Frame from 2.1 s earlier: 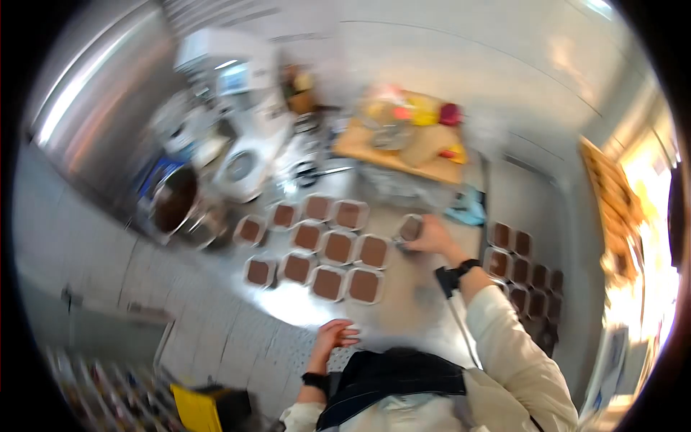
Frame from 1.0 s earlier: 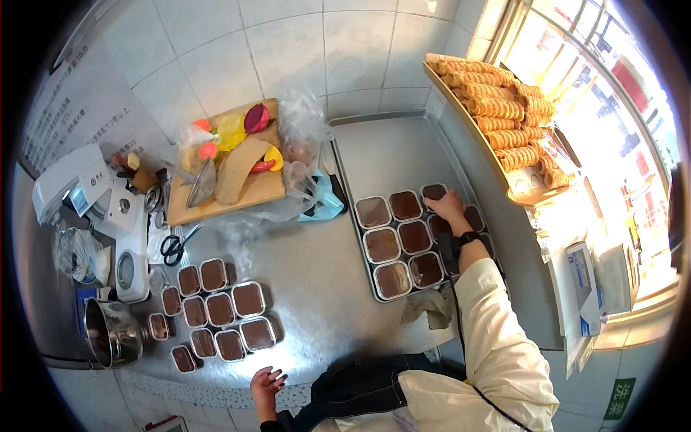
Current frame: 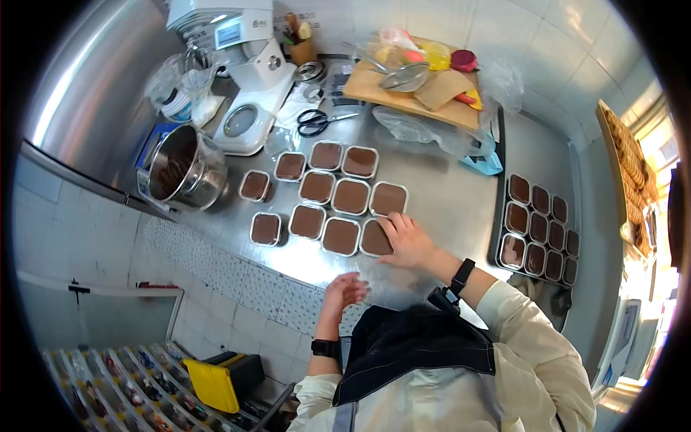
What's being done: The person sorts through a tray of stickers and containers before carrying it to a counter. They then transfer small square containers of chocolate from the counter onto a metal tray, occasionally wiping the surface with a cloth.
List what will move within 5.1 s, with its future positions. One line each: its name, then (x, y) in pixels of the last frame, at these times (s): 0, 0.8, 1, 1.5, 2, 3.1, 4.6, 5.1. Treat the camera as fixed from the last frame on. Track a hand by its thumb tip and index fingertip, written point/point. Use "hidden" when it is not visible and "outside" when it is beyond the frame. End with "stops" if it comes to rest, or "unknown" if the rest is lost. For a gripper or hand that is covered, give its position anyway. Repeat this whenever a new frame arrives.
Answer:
square foil container of chocolate: (377, 238) (444, 245) (519, 213) (578, 203) (571, 216) stops
square foil container of chocolate: (341, 235) (345, 239) (355, 248) (389, 258) (398, 258) (493, 204) (519, 162) (519, 162)
square foil container of chocolate: (389, 199) (389, 199) (389, 199) (389, 199) (389, 199) (389, 199) (402, 202) (427, 234)
left hand: (349, 276)/(356, 270) (337, 247)/(336, 248) (345, 255)/(341, 260) (379, 263)/(377, 265) (387, 261)/(381, 264) (477, 202)/(473, 206) (395, 208)/(393, 213) (417, 235)/(413, 238)
right hand: (383, 255)/(384, 216) (446, 263)/(466, 222) (517, 225)/(542, 202) (574, 199)/(591, 199) (569, 211)/(582, 213) (509, 201)/(500, 194) (513, 165)/(511, 157) (435, 218)/(435, 219)

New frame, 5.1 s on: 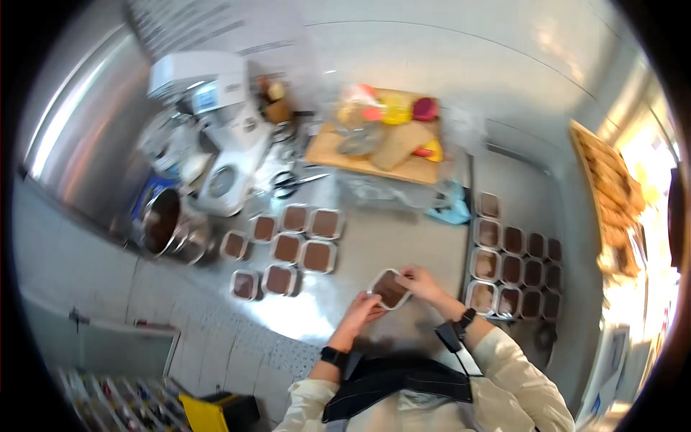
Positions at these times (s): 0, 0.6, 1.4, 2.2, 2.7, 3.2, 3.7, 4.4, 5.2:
square foil container of chocolate: (390, 289) (517, 199) (513, 210) stops
square foil container of chocolate: (280, 280) (280, 280) (280, 281) (346, 289) (467, 241) (539, 207) (530, 217) stops
square foil container of chocolate: (244, 285) (244, 285) (244, 285) (244, 285) (244, 285) (244, 285) (244, 285) (244, 285) (257, 293)
left hand: (378, 292)/(377, 293) (360, 307)/(363, 306) (271, 282)/(276, 290) (332, 292)/(331, 293) (366, 290)/(373, 295) (354, 302)/(357, 305) (355, 302)/(358, 305) (225, 308)/(226, 306) (247, 300)/(252, 295)
right hand: (397, 274)/(399, 274) (528, 194)/(522, 197) (518, 209)/(527, 193) (380, 288)/(376, 271) (487, 243)/(481, 237) (550, 208)/(547, 204) (541, 219)/(539, 219) (518, 227)/(516, 216) (470, 297)/(467, 288)

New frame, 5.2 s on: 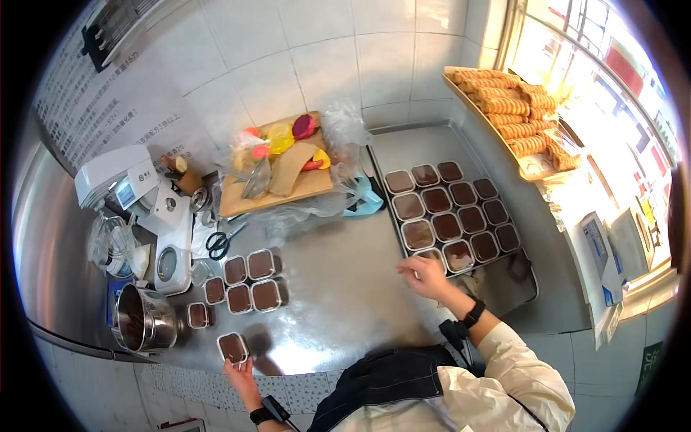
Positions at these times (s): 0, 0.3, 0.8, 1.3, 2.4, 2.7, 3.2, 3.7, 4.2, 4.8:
square foil container of chocolate: (232, 349) (308, 302) (415, 226) (471, 154) (470, 166) stops
crumpled grey cloth: (462, 291) (462, 291) (462, 291) (462, 291) (462, 291) (462, 291) (462, 291) (462, 291) (410, 310) (327, 287)
square metal cutter: (518, 267) (518, 267) (518, 267) (518, 267) (518, 267) (518, 267) (518, 267) (518, 267) (518, 267) (429, 312)
left hand: (225, 357)/(229, 351) (295, 308)/(294, 306) (379, 250)/(380, 253) (337, 307)/(339, 308) (340, 309)/(343, 308) (338, 311)/(341, 311) (341, 309)/(344, 309) (371, 304)/(377, 302) (401, 315)/(401, 301) (316, 290)/(307, 287)
right hand: (407, 270)/(400, 264) (351, 284)/(346, 268) (434, 215)/(426, 215) (483, 151)/(486, 147) (482, 163)/(487, 164) (479, 184)/(483, 160) (476, 183)/(489, 168) (472, 296)/(472, 289) (477, 290)/(476, 278) (446, 319)/(440, 317)

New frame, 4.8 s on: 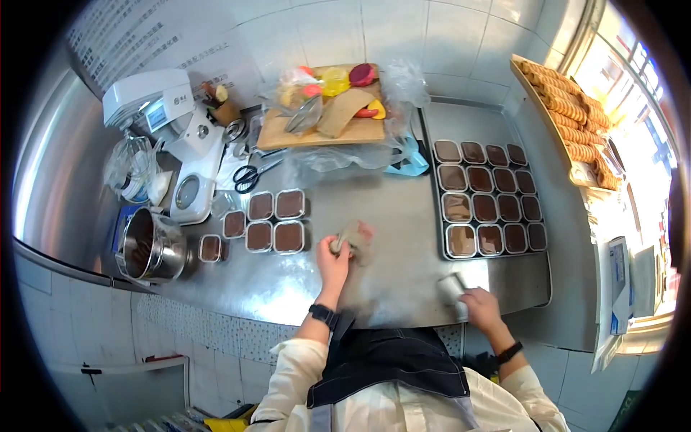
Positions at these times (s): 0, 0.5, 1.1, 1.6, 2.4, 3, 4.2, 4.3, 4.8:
square foil container of chocolate: (258, 237) (258, 237) (258, 235) (260, 257) (345, 243) (433, 161) (437, 174) stops
large metal baking tray: (484, 175) (484, 175) (484, 175) (484, 175) (484, 212) (484, 224) (481, 218) stops
square metal cutter: (452, 288) (370, 203) stops
left hand: (345, 241)/(336, 235) (260, 262)/(251, 257) (251, 242)/(257, 244) (252, 265)/(257, 262) (328, 249)/(330, 245) (423, 158)/(421, 161) (400, 182)/(399, 175) (349, 203)/(342, 190) (281, 237)/(281, 240)
right hand: (468, 299)/(463, 296) (380, 215)/(373, 208) (494, 289)/(495, 277) (487, 275)/(486, 257) (483, 302)/(486, 300) (480, 323)/(480, 319) (483, 325)/(483, 318) (489, 327)/(487, 318) (325, 232)/(321, 225)

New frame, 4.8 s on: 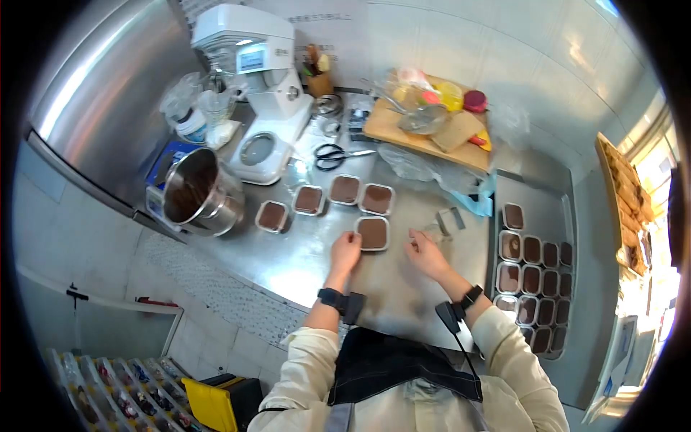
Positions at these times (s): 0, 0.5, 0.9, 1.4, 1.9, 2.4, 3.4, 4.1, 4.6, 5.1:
square foil container of chocolate: (371, 233) (386, 245) (539, 209) (540, 219) (533, 222) stops
square foil container of chocolate: (272, 216) (272, 216) (272, 216) (272, 216) (272, 216) (274, 214) (365, 255) (552, 214) (552, 220) (546, 232)
left hand: (359, 229)/(355, 232) (373, 248)/(368, 248) (383, 270)/(387, 270) (358, 274)/(363, 273) (315, 270)/(310, 259) (290, 220)/(257, 198) (368, 271)/(351, 232) (360, 264)/(362, 260) stops
right hand: (413, 240)/(410, 232) (398, 241)/(401, 237) (552, 209)/(545, 209) (548, 217)/(544, 219) (542, 221)/(548, 213) (506, 250)/(498, 245) (376, 259)/(377, 238) (564, 220)/(561, 214) (562, 218)/(560, 214) (555, 235)/(551, 232)

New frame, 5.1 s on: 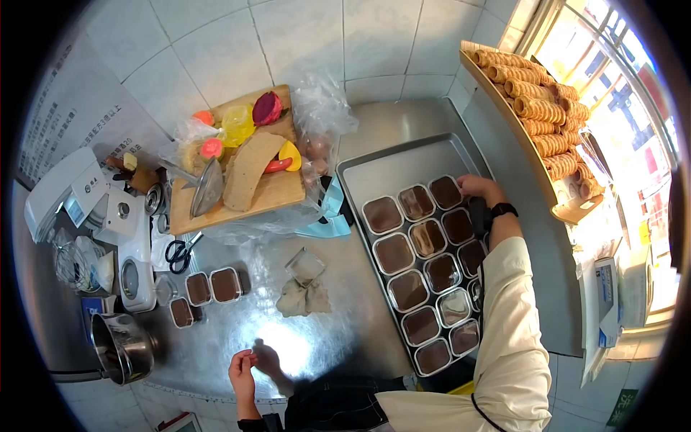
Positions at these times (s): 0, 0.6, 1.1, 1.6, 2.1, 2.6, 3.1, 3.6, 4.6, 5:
square foil container of chocolate: (181, 312) (184, 310) (191, 323) (222, 345) (383, 239) (471, 171) (471, 183) stops
square foil container of chocolate: (198, 288) (198, 288) (198, 288) (198, 288) (198, 288) (198, 288) (198, 288) (198, 288) (228, 336) (263, 325)
square foil container of chocolate: (225, 284) (225, 284) (225, 284) (225, 284) (225, 284) (225, 284) (225, 284) (225, 284) (336, 232) (370, 171)
left hand: (246, 353)/(250, 349) (180, 315)/(165, 319) (185, 330)/(187, 332) (212, 355)/(214, 356) (256, 343)/(261, 343) (253, 351)/(256, 350) (250, 350)/(254, 348) (192, 297)/(191, 297) (221, 344)/(225, 345) (252, 336)/(254, 336)
right hand: (458, 190)/(453, 188) (467, 186)/(469, 174) (361, 301)/(349, 293) (232, 355)/(233, 321) (408, 240)/(405, 224) (484, 166)/(480, 167) (478, 175)/(474, 178) (306, 249)/(296, 230) (354, 223)/(353, 211) (381, 160)/(377, 158)

